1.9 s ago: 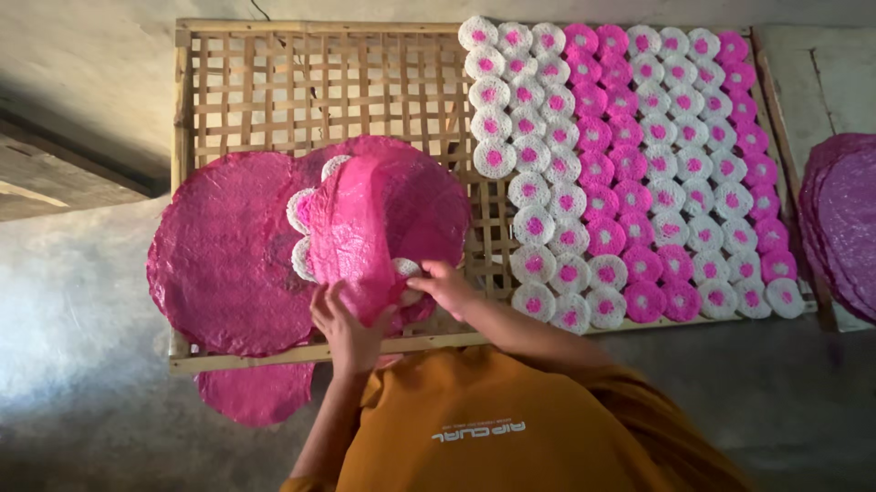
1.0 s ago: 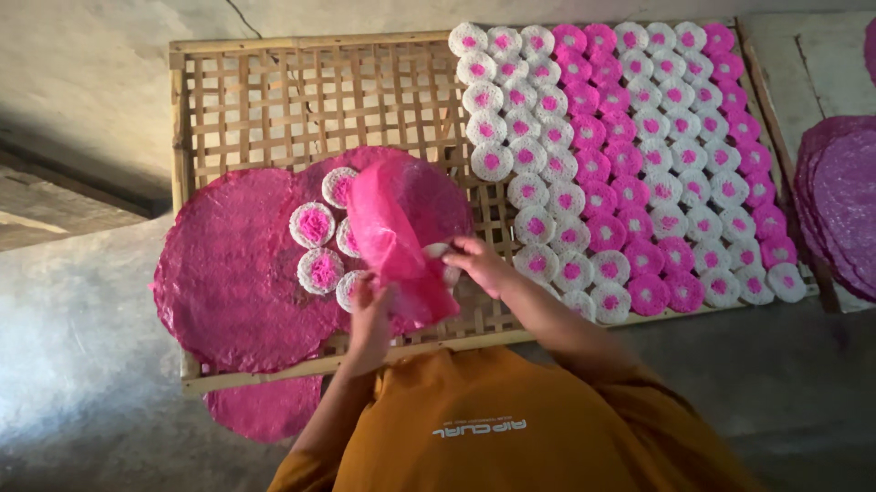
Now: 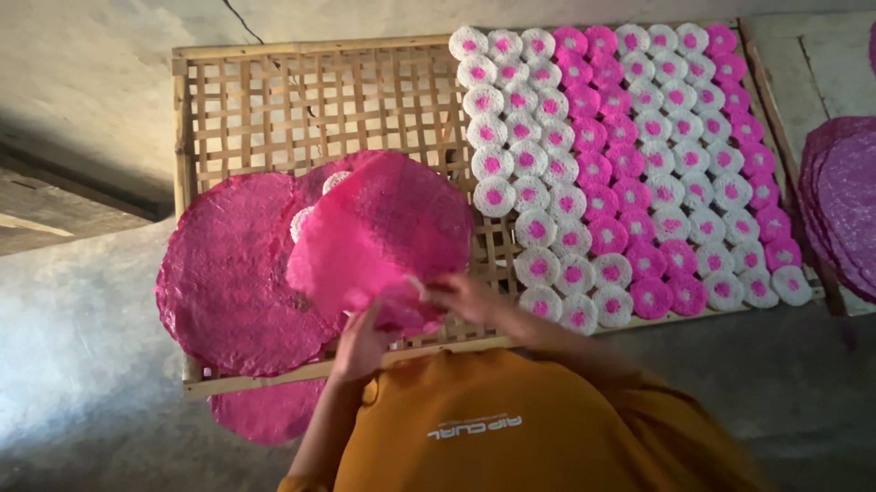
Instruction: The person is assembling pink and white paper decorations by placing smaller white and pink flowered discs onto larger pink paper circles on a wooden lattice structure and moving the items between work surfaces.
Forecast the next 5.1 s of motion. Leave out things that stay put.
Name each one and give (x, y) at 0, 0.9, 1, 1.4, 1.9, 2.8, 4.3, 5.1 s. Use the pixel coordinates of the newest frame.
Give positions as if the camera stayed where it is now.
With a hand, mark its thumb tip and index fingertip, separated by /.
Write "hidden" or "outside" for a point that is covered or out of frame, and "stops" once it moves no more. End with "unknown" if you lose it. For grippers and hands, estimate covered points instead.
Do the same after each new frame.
translucent pink round sheet: (381, 239) (374, 226) (377, 224) (357, 229) (383, 208) outside outside outside
white disc with pink center: (415, 287) (410, 287) (409, 293) (471, 258) (500, 221) (497, 209) stops
white disc with pink center: hidden hidden hidden hidden hidden (458, 219) (458, 219) (517, 221)
white disc with pink center: hidden hidden hidden hidden hidden (446, 176) (446, 176) (439, 226)
left hand: (392, 321)/(392, 305) (365, 305)/(390, 307) (365, 302)/(388, 310) (310, 302)/(329, 306) (334, 280)/(339, 281) (520, 255)/(506, 230) (436, 188)/(423, 182) (448, 232)/(436, 194)
right hand: (427, 295)/(427, 279) (414, 289)/(411, 283) (410, 295)/(415, 284) (474, 249)/(486, 227) (505, 214)/(515, 182) outside (522, 213)/(518, 210) (524, 219)/(524, 210)

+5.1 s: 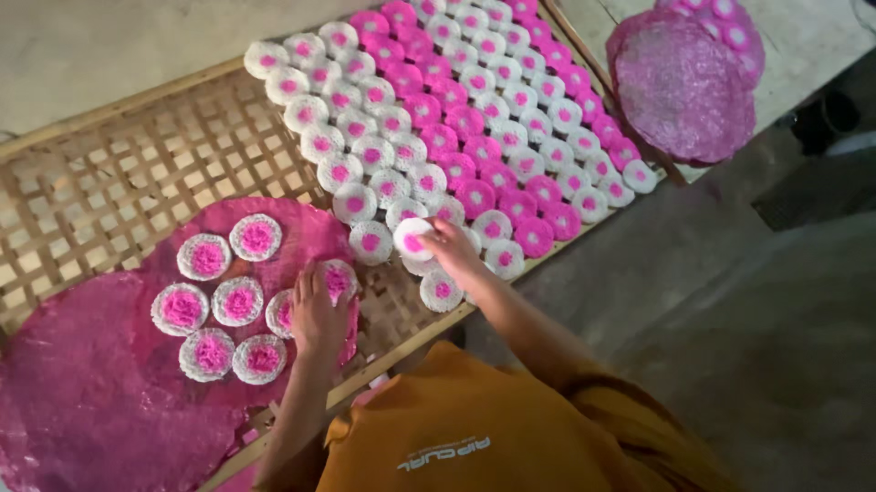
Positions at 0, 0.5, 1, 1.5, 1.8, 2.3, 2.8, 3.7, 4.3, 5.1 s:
white disc with pink center: (415, 239) (403, 287) (412, 280) stops
white disc with pink center: (337, 282) (352, 281) (379, 299) (448, 319) (442, 321) (430, 310) stops
white disc with pink center: (256, 238) (256, 238) (256, 238) (256, 238) (256, 238) (266, 254) (272, 237) (252, 96) (214, 76) (214, 76)
white disc with pink center: (204, 257) (204, 257) (204, 257) (204, 257) (204, 257) (204, 257) (204, 257) (204, 257) (197, 241) (258, 118)
white disc with pink center: (179, 309) (179, 309) (179, 309) (179, 309) (179, 309) (179, 309) (179, 309) (179, 309) (179, 309) (197, 298)
left hand: (349, 283)/(320, 252) (349, 284)/(332, 268) (393, 304)/(382, 297) (398, 333)/(391, 323) (388, 350)/(377, 342) (271, 337)/(256, 320) (197, 280)/(172, 272) (176, 274)/(152, 268) (186, 277)/(147, 261) (208, 297)/(197, 267)
right hand: (419, 236)/(417, 226) (408, 277)/(405, 265) (410, 280)/(414, 259) (456, 318)/(442, 304) (448, 315)/(433, 301) (296, 277)/(284, 263) (285, 223)/(287, 225) (272, 94)/(257, 72) (218, 248)/(218, 244) (288, 117)/(274, 84)

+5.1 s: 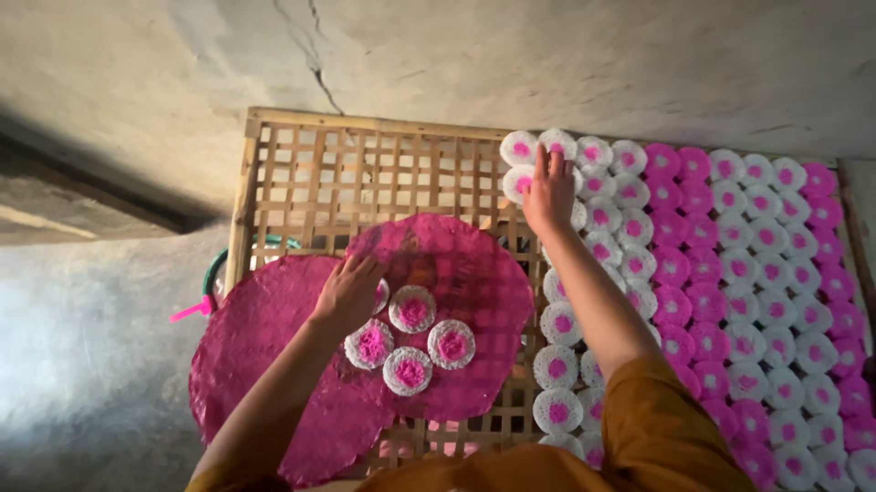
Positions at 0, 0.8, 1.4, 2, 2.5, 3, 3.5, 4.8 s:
pink round sheet with printed markings: (431, 314) (431, 314) (431, 314) (431, 314) (431, 314) (427, 296) (399, 286) (390, 299)
white disc with pink center: (521, 184) (556, 187) stops
white disc with pink center: (375, 295) (423, 292) (513, 220) (540, 202) stops
white disc with pink center: (412, 309) (412, 309) (412, 309) (410, 314) (362, 354) (506, 250) (537, 237) (547, 229)
white disc with pink center: (368, 344) (368, 344) (368, 344) (368, 344) (368, 344) (368, 344) (352, 328) (544, 266)
white disc with pink center: (407, 370) (407, 370) (407, 370) (407, 370) (407, 370) (407, 370) (392, 345) (396, 340)
white disc with pink center: (450, 344) (450, 344) (450, 344) (450, 344) (450, 344) (450, 344) (428, 310) (430, 306)
left hand: (376, 294)/(385, 265) (350, 322)/(350, 317) (408, 305)/(400, 266) (405, 313)/(416, 283) (356, 351)/(355, 340) (385, 285)/(354, 251) (320, 293)/(313, 280) (361, 356)/(366, 352)
right hand: (529, 186)/(539, 156) (410, 288)/(390, 298) (523, 217)/(526, 192) (442, 276)/(420, 273) (437, 271)/(434, 262) (514, 253)/(514, 239) (544, 241)/(552, 217) (553, 268)/(567, 245)

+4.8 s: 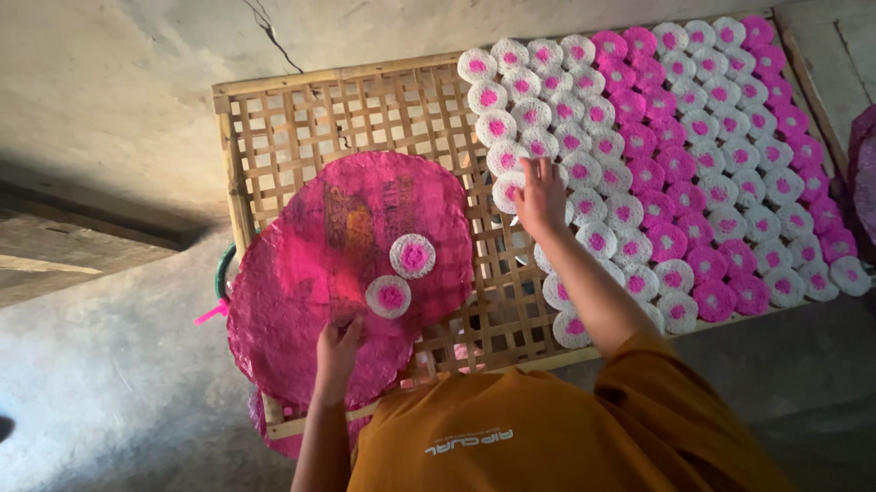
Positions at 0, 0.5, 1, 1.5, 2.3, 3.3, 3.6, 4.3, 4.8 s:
pink round sheet with printed markings: (372, 260) (381, 229) (360, 245) (373, 241) (313, 286) (331, 276) (440, 254) (665, 242) outside
dark pink round sheet: (301, 328) (301, 328) (301, 328) (301, 328) (301, 328) (356, 298) (492, 256) (713, 242) outside
white disc with pink center: (389, 297) (445, 248) (518, 227) (535, 212) stops
white disc with pink center: (412, 256) (403, 260) (394, 264) (427, 249) (526, 258) (549, 241) stops
left hand: (358, 317)/(361, 312) (377, 295)/(378, 292) (347, 312)/(341, 317) (390, 282)/(397, 275) (263, 331)/(250, 322) (316, 288)/(273, 260) (560, 315)/(515, 254) (768, 260)/(775, 236) (702, 231)/(695, 213)
right hand: (518, 189)/(526, 163) (450, 239)/(445, 240) (522, 229)/(526, 211) (427, 265)/(426, 251) (532, 256)/(540, 247) (463, 273)/(462, 241) (523, 261)/(513, 233) (837, 216)/(844, 190) outside

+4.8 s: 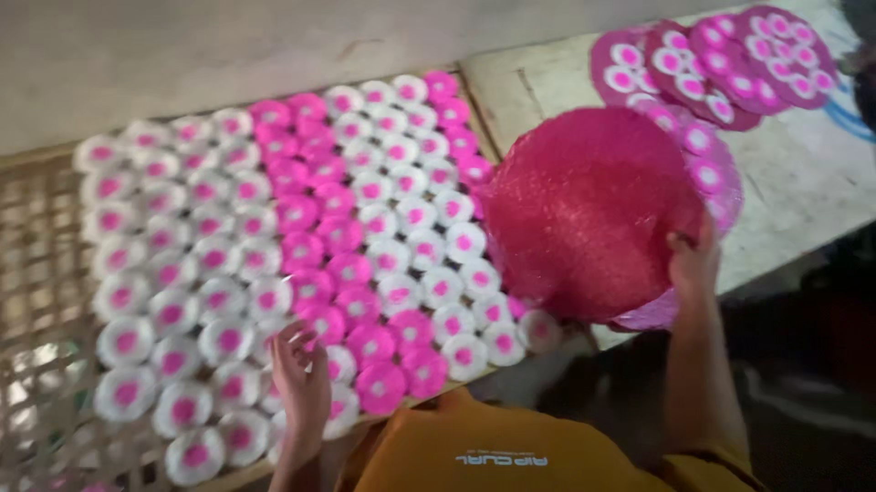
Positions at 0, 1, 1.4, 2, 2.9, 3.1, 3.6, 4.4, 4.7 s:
pink round sheet with printed markings: (591, 216) (531, 181) stops
dark pink round sheet: (591, 216) (531, 181) stops
pink sheet topped with white discs: (790, 55) (790, 55) (790, 55) (790, 55) outside outside outside (732, 20) (790, 13)
pink sheet topped with pink discs: (725, 57) (725, 57) (725, 57) (725, 57) (695, 75) (702, 81) (725, 75) (702, 94) (748, 94)
dark red sheet topped with white discs: (680, 71) (680, 71) (680, 71) (680, 71) (680, 71) (680, 71) (680, 71) (694, 88) (753, 89)
white disc with pink center: hidden hidden hidden (807, 62) (747, 43) (727, 63) (731, 60) (698, 81) (735, 78)
white disc with pink center: hidden hidden hidden (777, 69) (718, 57) (704, 69) (701, 58) (682, 76) (721, 70)
left hand: (318, 339)/(304, 323) (585, 248)/(576, 233) (606, 190)/(602, 181) (687, 99)/(687, 85) (654, 46)/(647, 59) (664, 45)/(656, 51) (673, 14)/(666, 1) (642, 47)/(626, 41) (675, 28)/(656, 21)
right hand: (670, 236)/(699, 203) (691, 156)/(691, 144) (721, 128)/(724, 118) (725, 53)/(732, 48) (701, 16)/(696, 14) (740, 21)/(755, 16) (746, 30)/(747, 25) (724, 42)/(709, 45) (768, 32)/(749, 31)

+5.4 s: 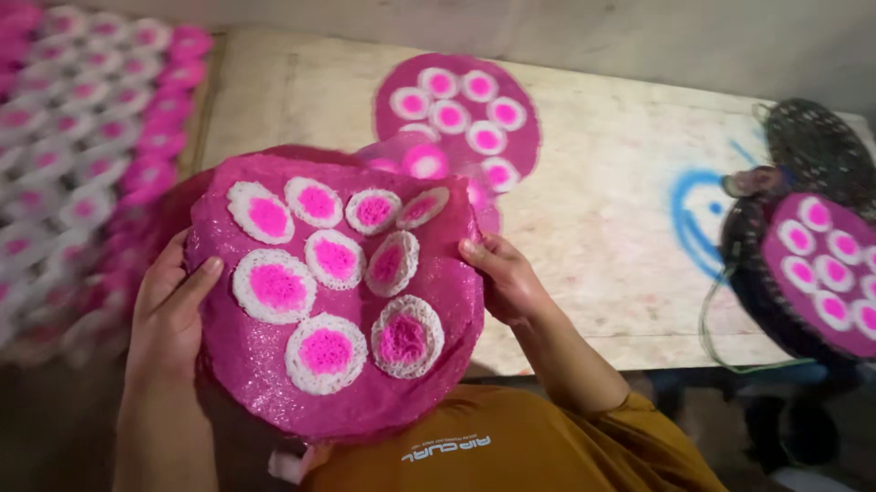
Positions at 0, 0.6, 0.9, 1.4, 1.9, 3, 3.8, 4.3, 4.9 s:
pink sheet topped with white discs: (339, 294) outside outside outside outside outside stops
white disc with pink center: (407, 336) outside outside outside outside outside outside outside outside
white disc with pink center: (326, 353) outside outside outside outside outside outside outside outside
left hand: (214, 259)/(220, 222) outside outside outside outside outside outside outside outside
right hand: (467, 242)/(448, 245) outside outside outside outside outside outside outside outside

